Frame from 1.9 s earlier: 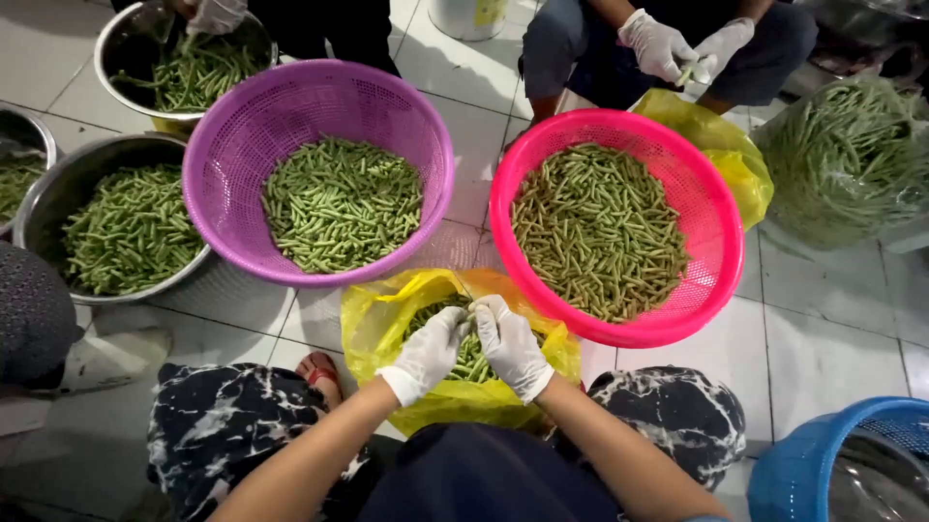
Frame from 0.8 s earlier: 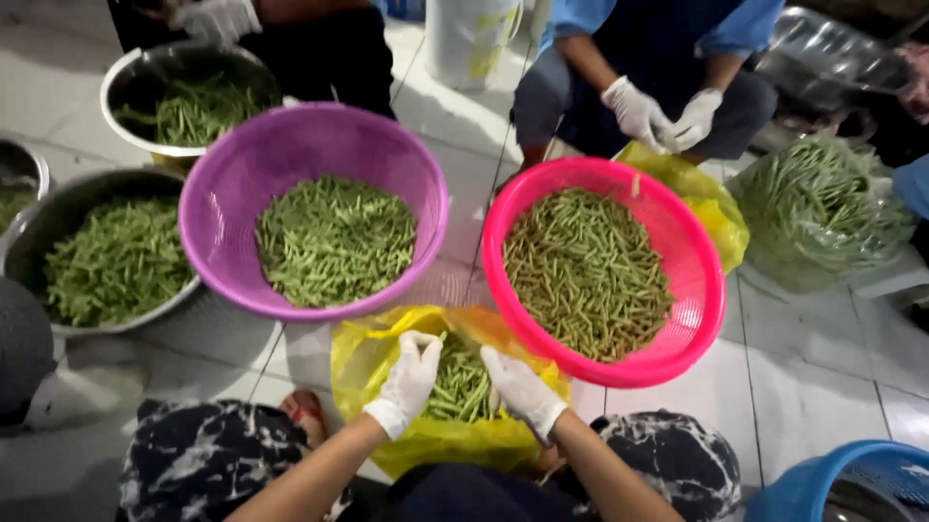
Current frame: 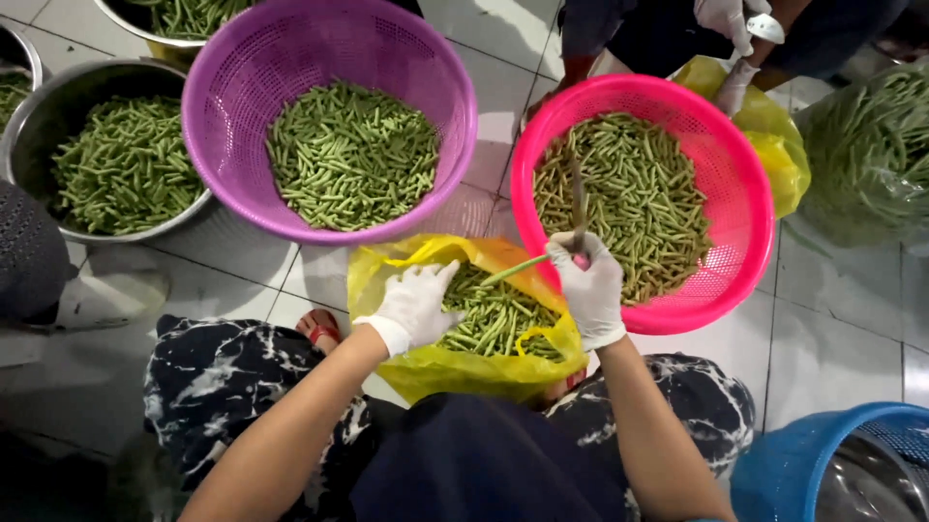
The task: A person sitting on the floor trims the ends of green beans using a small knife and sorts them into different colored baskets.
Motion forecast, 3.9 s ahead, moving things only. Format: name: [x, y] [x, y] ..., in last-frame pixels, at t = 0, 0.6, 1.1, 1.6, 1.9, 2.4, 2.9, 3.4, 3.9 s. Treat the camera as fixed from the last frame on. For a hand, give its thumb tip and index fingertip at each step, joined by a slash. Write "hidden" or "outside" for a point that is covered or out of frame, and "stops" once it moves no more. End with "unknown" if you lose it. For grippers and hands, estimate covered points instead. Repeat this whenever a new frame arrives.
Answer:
knife with pink handle: [578, 207] [509, 275] [602, 226] [486, 241] [475, 243] [504, 291] [510, 302] [502, 335] [477, 302]
green bean: [515, 270] [493, 260] [481, 263] [455, 259] [458, 272] [473, 245] hidden hidden hidden
left hand: [463, 316]/[456, 262] [478, 285]/[478, 298] [491, 277]/[491, 264] [479, 265]/[463, 255] [485, 273]/[468, 266] [502, 242]/[487, 237] [469, 290]/[468, 287] [419, 346]/[409, 345] [421, 321]/[411, 283]
right hand: [546, 245]/[554, 238] [503, 282]/[492, 237] [582, 215]/[624, 184] [502, 265]/[494, 233] [488, 267]/[483, 252] [514, 277]/[494, 297] [488, 309]/[498, 302] [459, 331]/[459, 325] [482, 317]/[477, 305]

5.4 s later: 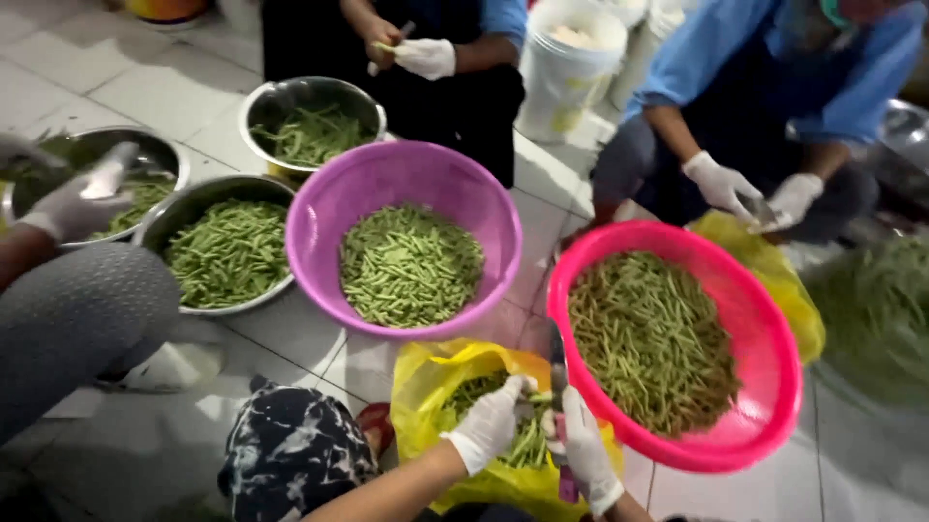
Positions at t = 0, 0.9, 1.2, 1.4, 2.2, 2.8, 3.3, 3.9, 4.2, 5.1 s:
knife with pink handle: [559, 399] [842, 453] [607, 449] [563, 392] [507, 377] [551, 368] [627, 334] [556, 393] [545, 378] [523, 375]
green bean: [534, 397] [473, 338] [476, 344] [503, 383] [511, 397] [530, 391] [509, 392] [519, 414] [522, 418] [511, 386]
left hand: [517, 410]/[534, 391] [470, 345]/[484, 342] [473, 356]/[482, 357] [509, 394]/[511, 393] [518, 396]/[516, 406] [511, 406]/[516, 412] [502, 402]/[502, 402] [506, 422]/[511, 421] [514, 421]/[513, 418] [517, 395]/[517, 391]
right hand: [568, 388]/[553, 432] [715, 339]/[665, 371] [593, 391]/[585, 423] [545, 400]/[542, 421] [523, 406]/[518, 387] [559, 375]/[541, 383] [616, 348]/[646, 333] [538, 397]/[540, 382] [529, 403]/[536, 411] [526, 386]/[522, 378]

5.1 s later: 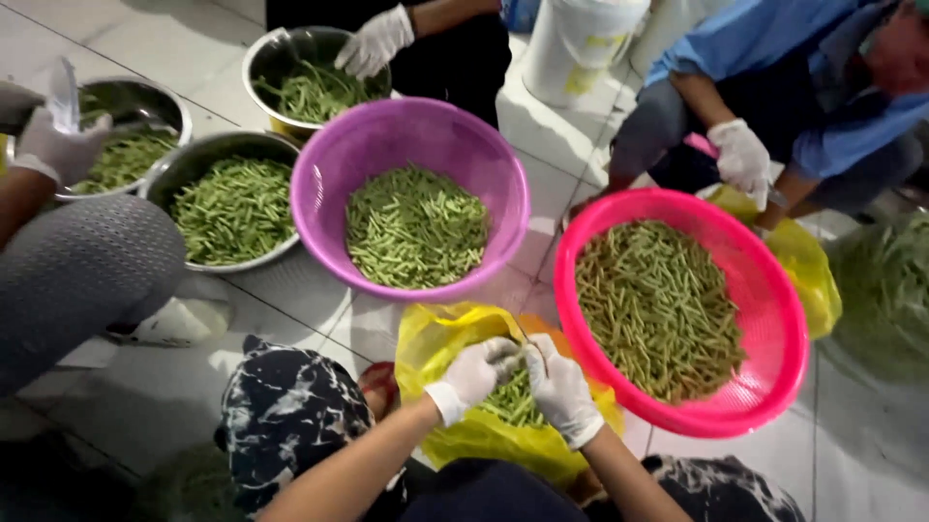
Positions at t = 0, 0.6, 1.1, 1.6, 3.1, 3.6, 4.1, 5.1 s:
knife with pink handle: [528, 342] [569, 334] [557, 334] [533, 349] hidden [512, 374] hidden hidden
green bean: [515, 352] [493, 341] [499, 350] [514, 366] hidden hidden hidden hidden
left hand: [521, 361]/[521, 358] [510, 351]/[509, 344] [513, 354]/[506, 358] [526, 365]/[514, 376] unknown
right hand: [530, 353]/[527, 345] [544, 343]/[536, 351] [539, 348]/[539, 335] [545, 356]/[532, 380] [531, 380]/[527, 373] [511, 370]/[513, 388] [510, 402]/[516, 399] [529, 391]/[547, 373]

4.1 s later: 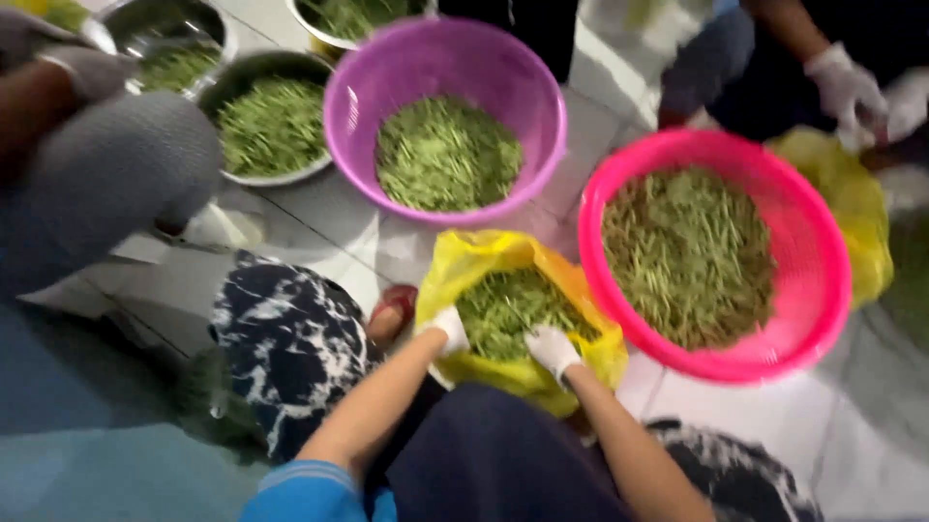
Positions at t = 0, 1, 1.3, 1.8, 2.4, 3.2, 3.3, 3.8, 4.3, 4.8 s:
knife with pink handle: hidden hidden [555, 307] [548, 280] [604, 265] [590, 247] [565, 246] [558, 258] [571, 273] [576, 268]
green bean: hidden hidden hidden [525, 290] [527, 298] [549, 264] [543, 266] [536, 278] [507, 246] [531, 280]
left hand: [457, 338]/[450, 316] [480, 293]/[486, 295] [483, 277]/[486, 277] [517, 298]/[519, 289] [506, 307]/[509, 277] [537, 275]/[543, 269] [537, 273]/[543, 270] [534, 280]/[538, 265] [513, 238]/[504, 230] [534, 267]/[536, 252]
right hand: [526, 337]/[532, 336] [543, 323]/[565, 309] [546, 316]/[562, 310] [519, 294]/[537, 282] [568, 283]/[575, 282] [594, 262]/[590, 236] [574, 271]/[567, 239] [566, 270]/[543, 285] [584, 247]/[545, 295] [553, 283]/[553, 281]

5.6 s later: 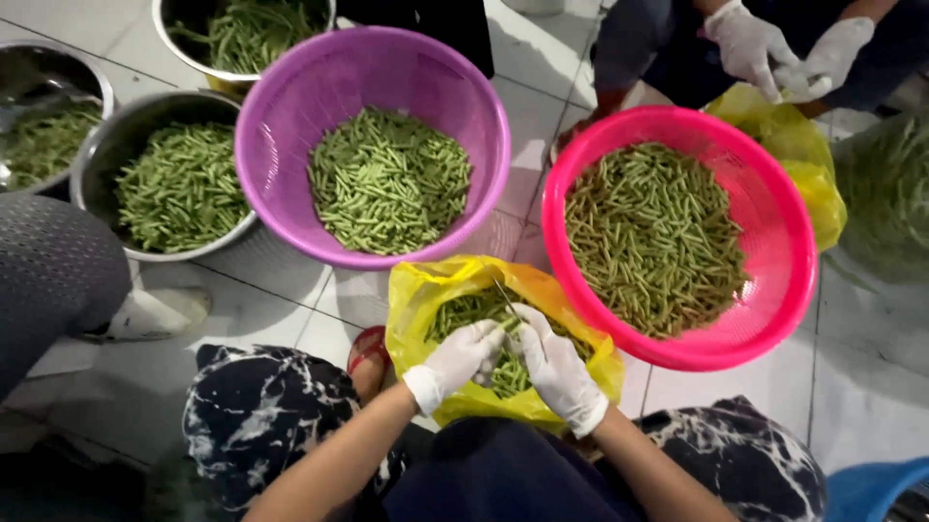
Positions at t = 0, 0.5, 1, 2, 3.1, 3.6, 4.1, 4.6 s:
knife with pink handle: [512, 306] [518, 298] [556, 298] [530, 306] [560, 293] [544, 318] [531, 331] [651, 261]
left hand: [502, 332]/[509, 337] [521, 344]/[516, 327] [505, 331]/[509, 339] [506, 340]/[508, 321] [519, 337]/[526, 317] [500, 318]/[501, 321] [496, 330]/[491, 326] [415, 351]/[413, 338]
right hand: [525, 326]/[510, 303] [526, 342]/[526, 313] [535, 303]/[537, 308] [514, 317]/[515, 316] [533, 320]/[538, 325] [517, 325]/[527, 349] [513, 339]/[513, 342] [617, 291]/[632, 277]

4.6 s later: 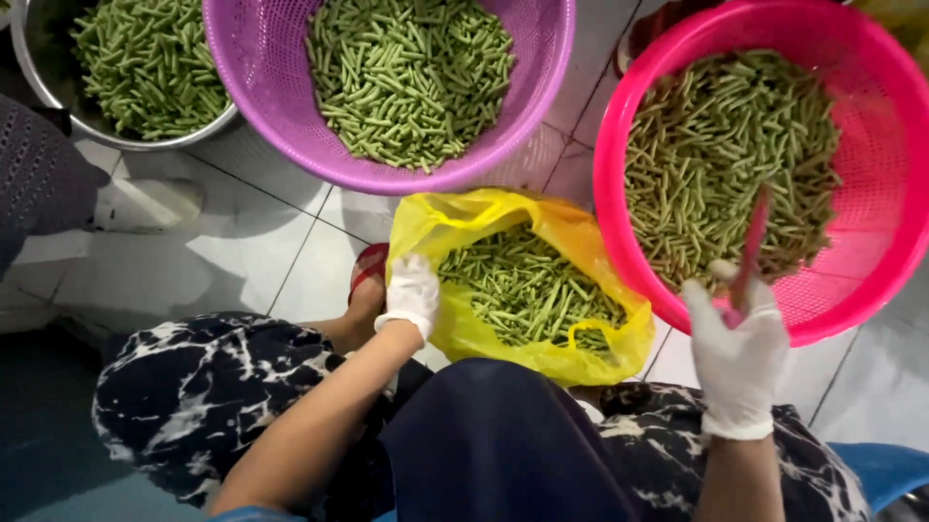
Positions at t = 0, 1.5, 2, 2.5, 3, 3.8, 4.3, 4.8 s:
knife with pink handle: [750, 254] [580, 283] [546, 288] [599, 284] [610, 327] [581, 353] [532, 303] hidden
green bean: hidden [531, 307] [535, 287] [528, 283] [530, 270] [721, 250] hidden hidden
left hand: [427, 286]/[426, 270] [541, 313]/[541, 300] [552, 298]/[552, 285] [550, 310]/[544, 248] [536, 263]/[521, 249] [766, 309]/[753, 164] [477, 286]/[477, 285] [441, 288]/[447, 287]
right hand: [693, 285]/[716, 267] [535, 315]/[543, 295] [563, 321]/[559, 262] [598, 279]/[575, 337] [629, 317]/[575, 293] [612, 284]/[573, 296] [542, 328]/[539, 315] [536, 344]/[541, 331]

